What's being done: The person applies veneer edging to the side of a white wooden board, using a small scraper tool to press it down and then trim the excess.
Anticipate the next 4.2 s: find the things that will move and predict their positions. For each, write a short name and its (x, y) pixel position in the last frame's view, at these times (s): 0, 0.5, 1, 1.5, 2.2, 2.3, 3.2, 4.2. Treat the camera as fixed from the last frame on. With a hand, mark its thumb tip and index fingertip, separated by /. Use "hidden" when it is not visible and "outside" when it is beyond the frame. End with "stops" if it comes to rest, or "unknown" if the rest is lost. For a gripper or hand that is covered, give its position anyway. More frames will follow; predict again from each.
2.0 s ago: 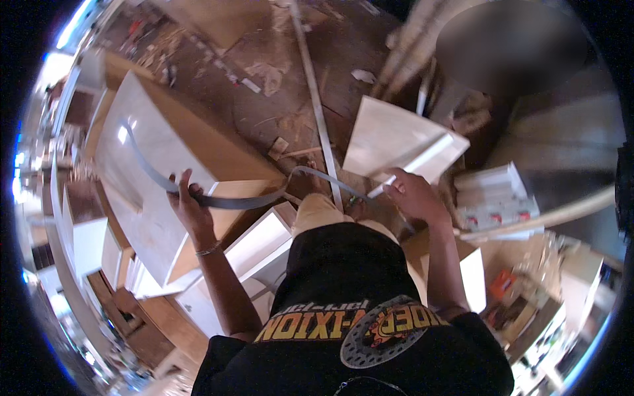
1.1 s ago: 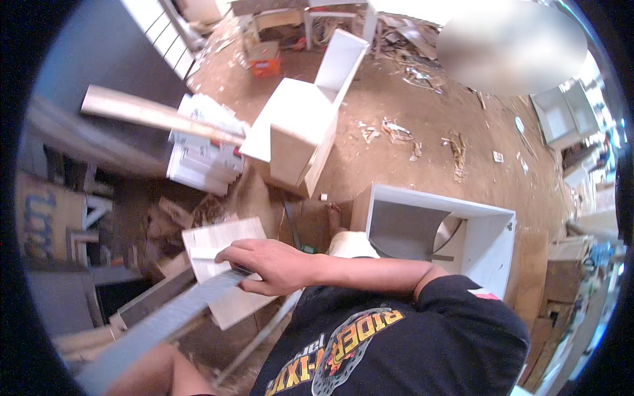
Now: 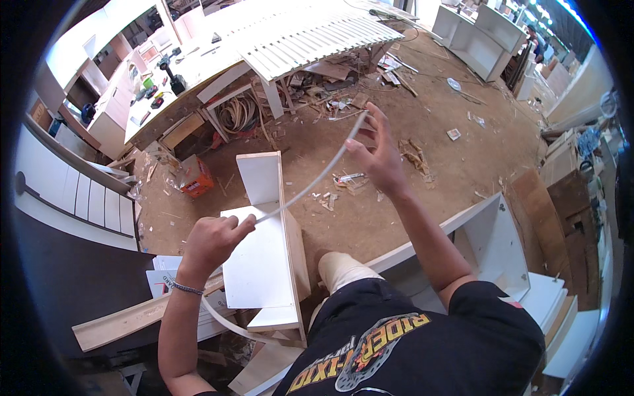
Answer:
long grey edging strip: (266, 217) (253, 115) (395, 94) (382, 58) (401, 35) (404, 36) (393, 40) (394, 37)
left hand: (248, 232)/(247, 220) (255, 118)/(252, 114) (395, 61)/(400, 73) (396, 44)/(398, 51) (403, 37)/(402, 39) (405, 37)/(404, 40) (396, 39)/(392, 40) (398, 36)/(395, 37)
right hand: (349, 143)/(359, 112) (363, 130)/(357, 125) (426, 78)/(423, 73) (395, 41)/(400, 38) (406, 33)/(405, 33) (408, 34)/(408, 34) (402, 39)/(403, 40) (404, 38)/(405, 35)

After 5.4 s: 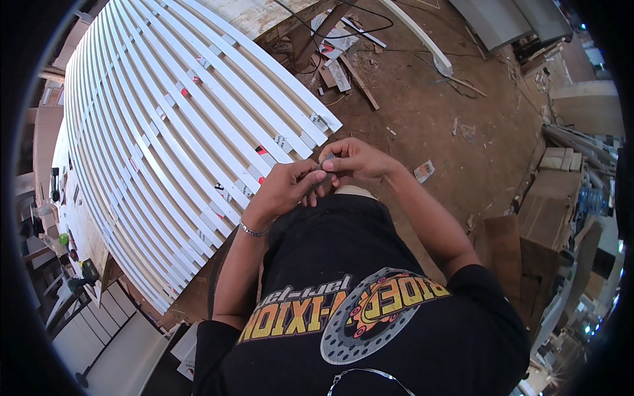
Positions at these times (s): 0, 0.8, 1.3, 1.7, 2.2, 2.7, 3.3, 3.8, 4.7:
long grey edging strip: (315, 175) (294, 136) (296, 135) (296, 136) hidden hidden (296, 169) (301, 176) (227, 253)
left hand: (324, 171)/(325, 182) (303, 137)/(296, 129) (302, 138)/(297, 131) (303, 137)/(297, 131) (306, 137)/(296, 130) (303, 138)/(296, 129) (304, 178)/(302, 152) (307, 174)/(311, 182) (281, 141)/(273, 135)
right hand: (324, 164)/(321, 168) (322, 139)/(326, 136) (317, 137)/(319, 137) (314, 137)/(314, 134) (313, 135)/(319, 135) (317, 138)/(317, 136) (301, 165)/(296, 166) (311, 165)/(309, 167) (313, 151)/(315, 148)

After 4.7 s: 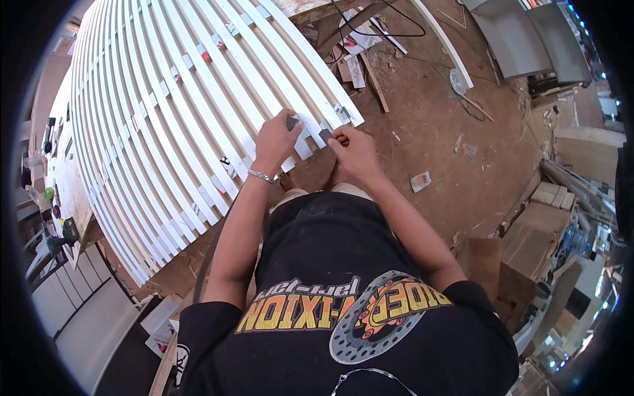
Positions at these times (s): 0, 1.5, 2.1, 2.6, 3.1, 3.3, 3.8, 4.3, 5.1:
long grey edging strip: (223, 233) (296, 155) (216, 248) (211, 250) (212, 235) (214, 236) (213, 240) (284, 186) (281, 216)
left hand: (300, 125)/(291, 117) (311, 165)/(286, 119) (311, 178)/(312, 188) (308, 186)/(311, 191) (287, 138)/(278, 128) (288, 142)/(281, 135) (287, 143)/(280, 133) (295, 193)/(285, 156) (284, 216)/(285, 219)
right hand: (330, 141)/(333, 139) (290, 146)/(297, 140) (311, 174)/(308, 172) (314, 175)/(308, 177) (307, 141)/(311, 138) (300, 141)/(306, 140) (292, 143)/(301, 144) (284, 173)/(285, 171) (291, 207)/(282, 205)

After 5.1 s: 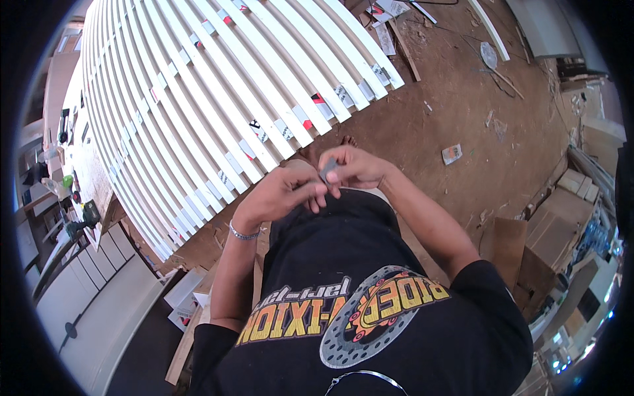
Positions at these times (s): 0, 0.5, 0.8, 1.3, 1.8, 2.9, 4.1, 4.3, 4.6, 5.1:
long grey edging strip: (319, 180) (295, 109) (300, 106) (283, 101) (242, 185) (238, 186) (205, 215) (204, 216) (203, 224) (274, 99)
small grey edging piece: hidden (325, 116) (315, 109) (318, 136) (317, 136) (322, 124) (310, 110) (311, 109) (308, 112) hidden
left hand: (323, 180)/(324, 184) (307, 111)/(302, 105) (307, 111)/(302, 105) (296, 102)/(285, 86) (304, 107)/(298, 101) (299, 101)/(296, 88) (303, 97)/(293, 84) (304, 97)/(294, 84) (304, 98)/(293, 84) (291, 106)/(277, 61)
right hand: (330, 170)/(320, 168) (330, 121)/(331, 116) (319, 115)/(322, 113) (322, 142)/(328, 139) (321, 141)/(328, 141) (324, 129)/(330, 129) (310, 115)/(314, 117) (313, 114)/(318, 115) (315, 121)/(316, 118) (309, 136)/(319, 111)

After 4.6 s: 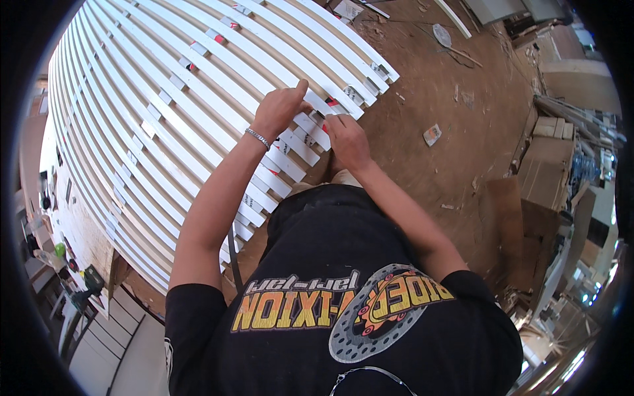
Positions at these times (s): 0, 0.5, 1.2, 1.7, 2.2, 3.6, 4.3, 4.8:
long grey edging strip: (235, 257) (290, 109) (291, 210) (331, 194) (281, 131) (296, 129) (302, 169) (333, 213)
small grey edging piece: hidden hidden hidden hidden (337, 137) (307, 132) hidden hidden
left hand: (310, 107)/(297, 95) (309, 113)/(287, 72) (345, 164)/(343, 173) (349, 198)/(352, 201) (290, 132)/(285, 119) (301, 132)/(294, 129) (315, 175)/(302, 147) (345, 215)/(344, 221)
right hand: (328, 126)/(328, 123) (328, 141)/(333, 114) (338, 155)/(336, 153) (347, 177)/(340, 183) (332, 141)/(330, 132) (310, 135)/(315, 133) (303, 162)/(303, 159) (343, 209)/(339, 207)

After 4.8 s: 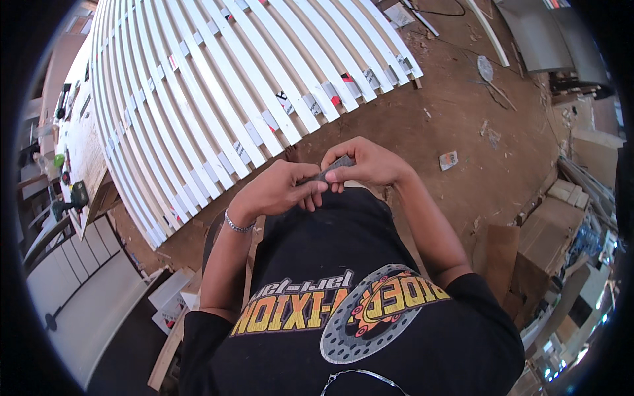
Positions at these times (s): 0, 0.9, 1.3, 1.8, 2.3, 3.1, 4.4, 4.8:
long grey edging strip: (315, 178) (286, 101) (214, 180) (211, 186) (285, 144) (309, 181) (275, 111) (240, 176)
left hand: (326, 183)/(324, 191) (295, 107)/(288, 102) (298, 112)/(291, 106) (301, 111)/(293, 106) (296, 151)/(288, 137) (310, 185)/(307, 188) (277, 117)/(271, 108) (273, 135)/(246, 93)
right hand: (327, 177)/(324, 176) (319, 119)/(323, 116) (308, 117)/(312, 116) (307, 119)/(310, 118) (290, 131)/(293, 133) (319, 169)/(311, 173) (280, 118)/(286, 117) (267, 121)/(285, 116)

